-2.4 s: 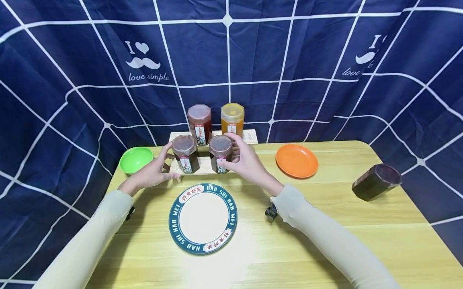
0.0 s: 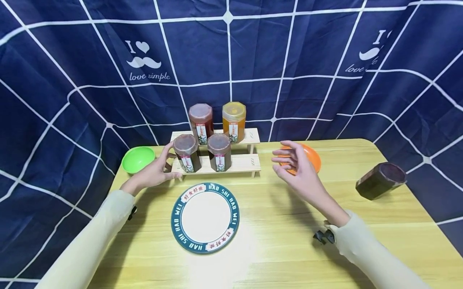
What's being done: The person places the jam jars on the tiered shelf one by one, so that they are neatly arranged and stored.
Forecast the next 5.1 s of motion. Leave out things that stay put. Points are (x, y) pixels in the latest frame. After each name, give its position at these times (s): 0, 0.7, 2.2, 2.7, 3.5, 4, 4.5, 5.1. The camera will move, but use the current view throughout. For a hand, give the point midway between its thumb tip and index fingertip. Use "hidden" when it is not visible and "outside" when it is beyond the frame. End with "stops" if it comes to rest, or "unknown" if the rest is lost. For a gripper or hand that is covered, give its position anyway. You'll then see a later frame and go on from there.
dark purple jam jar: (381, 181) (381, 181) (381, 181) (381, 183) (376, 186) (366, 187) (351, 179) (315, 169)
right hand: (285, 154) (342, 159) (403, 179) (395, 179) (386, 179) (377, 179) (358, 172) (319, 163)

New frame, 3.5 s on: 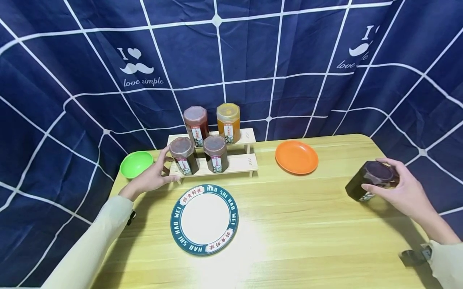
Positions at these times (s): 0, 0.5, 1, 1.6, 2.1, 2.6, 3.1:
dark purple jam jar: (370, 181) (359, 182) (342, 176) (306, 167) (274, 160) (257, 156) (253, 153)
right hand: (381, 173) (372, 174) (353, 168) (313, 160) (281, 154) (261, 150) (258, 146)

